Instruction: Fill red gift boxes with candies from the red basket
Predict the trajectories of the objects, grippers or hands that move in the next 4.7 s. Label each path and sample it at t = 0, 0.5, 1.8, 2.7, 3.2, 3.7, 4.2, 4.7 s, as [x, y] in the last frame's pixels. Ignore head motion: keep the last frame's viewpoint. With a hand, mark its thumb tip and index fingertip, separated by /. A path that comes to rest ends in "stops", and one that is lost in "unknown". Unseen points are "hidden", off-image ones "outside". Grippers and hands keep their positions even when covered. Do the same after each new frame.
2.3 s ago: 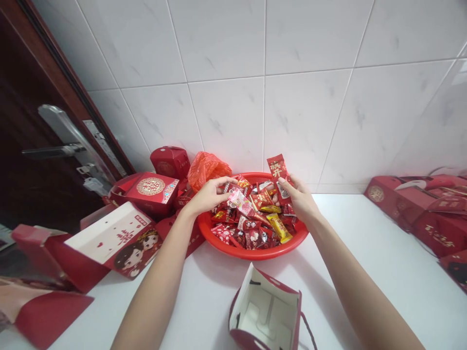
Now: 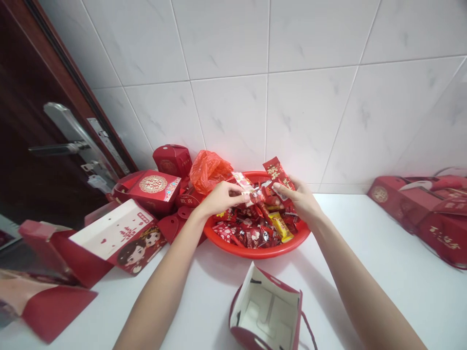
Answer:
long red snack packet with gold characters: [277, 175] [277, 177] [277, 178] [274, 180] [262, 177] [260, 176] [257, 179] [255, 179]
small red and white candy: hidden hidden hidden [254, 203] [253, 190] [250, 191] [249, 192] [247, 193]
right hand: [273, 184]/[276, 183] [274, 181]/[275, 183] [272, 183]/[275, 185] [270, 186]/[272, 187] [261, 191]/[262, 187] [252, 193]/[257, 184] [251, 196]/[254, 185] [250, 201]/[252, 184]

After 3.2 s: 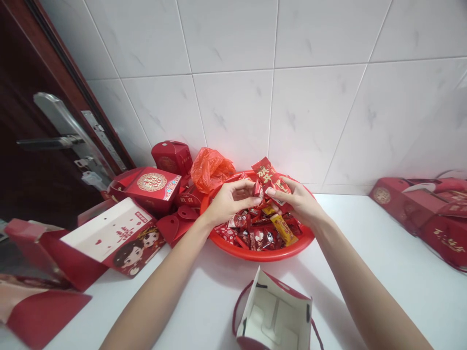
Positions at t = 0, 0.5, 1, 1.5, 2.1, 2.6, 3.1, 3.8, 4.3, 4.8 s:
long red snack packet with gold characters: [268, 177] [265, 175] [262, 178] [260, 179] [279, 171] [283, 171] [282, 172] [281, 171] [285, 170] [286, 170]
small red and white candy: [258, 190] [255, 191] [254, 192] [252, 193] [267, 184] [270, 182] [270, 182] [269, 183] [272, 181] [274, 179]
small red candy packet: hidden hidden hidden hidden hidden hidden hidden [255, 223] [258, 206] [252, 198]
left hand: [265, 201]/[261, 195] [256, 187]/[259, 189] [254, 186]/[258, 190] [252, 182]/[257, 192] [254, 192]/[260, 199] [248, 224]/[259, 210] [248, 226]/[255, 226] [252, 235]/[255, 222] [265, 218]/[266, 201] [263, 206]/[258, 195]
right hand: [266, 191]/[266, 187] [258, 193]/[262, 184] [257, 196]/[259, 185] [256, 202]/[256, 183] [268, 185]/[273, 181] [269, 183]/[278, 182] [269, 183]/[278, 183] [269, 183]/[278, 183] [273, 183]/[279, 180] [276, 182]/[280, 178]

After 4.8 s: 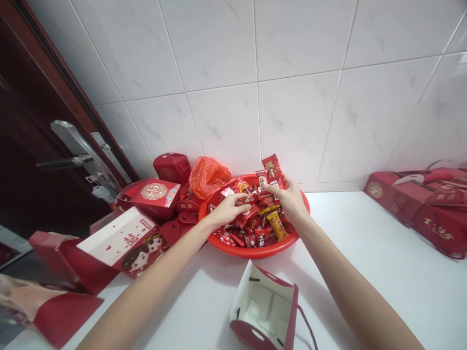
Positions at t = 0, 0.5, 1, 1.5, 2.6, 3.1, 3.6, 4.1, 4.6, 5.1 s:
red gift box with cord handles: [264, 309] [264, 309] [264, 309] [264, 309] [264, 309] [264, 309] [272, 316] [273, 318] [271, 316] [274, 322]
long red snack packet with gold characters: [274, 172] [272, 172] [265, 177] [260, 179] [255, 209] [261, 214] [258, 217] [235, 251] [250, 283] [256, 340]
small red and white candy: [263, 181] [262, 183] [255, 186] [252, 190] hidden hidden hidden hidden hidden hidden
small red candy packet: [247, 200] [245, 193] [238, 188] [242, 189] [243, 239] [256, 306] [272, 336] [272, 336] [272, 336] hidden
left hand: [256, 207]/[253, 197] [252, 201]/[247, 184] [245, 187]/[240, 188] [253, 197]/[247, 190] [252, 262]/[242, 232] [255, 321]/[272, 327] outside/[278, 305] outside/[279, 320] outside/[274, 297] outside/[268, 308]
right hand: [264, 184]/[269, 180] [260, 184]/[267, 181] [255, 190]/[261, 185] [253, 194]/[257, 188] [257, 254]/[251, 227] [268, 260]/[267, 235] [257, 222]/[270, 241] [247, 274]/[248, 266] [268, 294]/[268, 280] [276, 321]/[272, 313]

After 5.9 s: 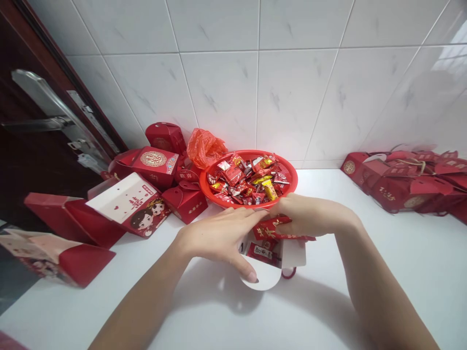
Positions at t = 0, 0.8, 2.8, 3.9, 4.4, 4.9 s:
long red snack packet with gold characters: [277, 229] [264, 241] [261, 248] hidden hidden hidden
left hand: [261, 280]/[268, 220] [260, 277]/[263, 227] [261, 266]/[277, 217] [269, 249]/[278, 208] [267, 256]/[284, 219] [258, 251]/[258, 235]
right hand: [277, 232]/[275, 239] [273, 237]/[264, 238] [286, 231]/[275, 233] [274, 272]/[266, 234] [279, 253]/[276, 244] [278, 254]/[284, 222]

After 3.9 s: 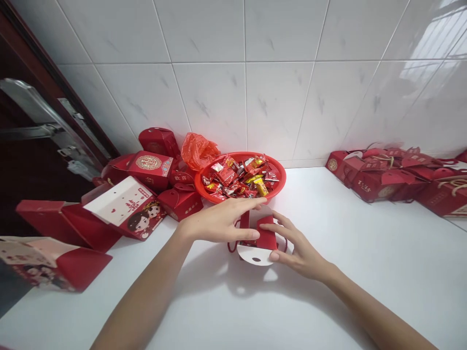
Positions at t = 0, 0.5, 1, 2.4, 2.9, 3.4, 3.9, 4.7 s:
red gift box with cord handles: [258, 238] [259, 244] [260, 243] [272, 247] [273, 248] [273, 249] [267, 235] [296, 232]
left hand: [261, 236]/[268, 202] [259, 242]/[273, 210] [252, 240]/[252, 228] [268, 248]/[266, 229] [264, 251]/[264, 229] [270, 210]/[271, 197] [272, 210]/[276, 190] [287, 241]/[285, 199]
right hand: [266, 257]/[259, 227] [270, 241]/[268, 234] [269, 242]/[274, 214] [281, 229]/[276, 226] [278, 229]/[276, 224] [275, 218]/[273, 216] [270, 214]/[261, 192] [301, 197]/[297, 185]

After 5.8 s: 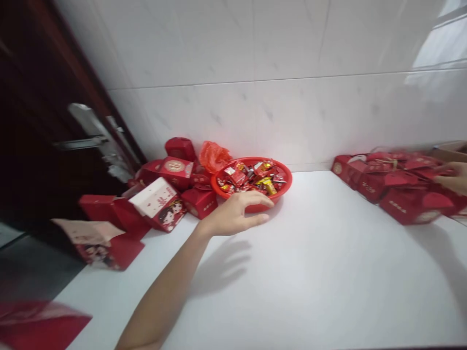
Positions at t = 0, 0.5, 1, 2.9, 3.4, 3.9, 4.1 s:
red and cream gift box with cartoon couple: [101, 245] [101, 245] [101, 245] [250, 219] [247, 211] stops
left hand: [269, 218]/[274, 209] [225, 183]/[229, 175] [156, 167]/[156, 159] [251, 193]/[255, 188] [260, 175]/[261, 175] [256, 160]/[254, 156] [256, 157]/[253, 155]
right hand: [429, 177]/[435, 178] [303, 193]/[302, 196] outside unknown

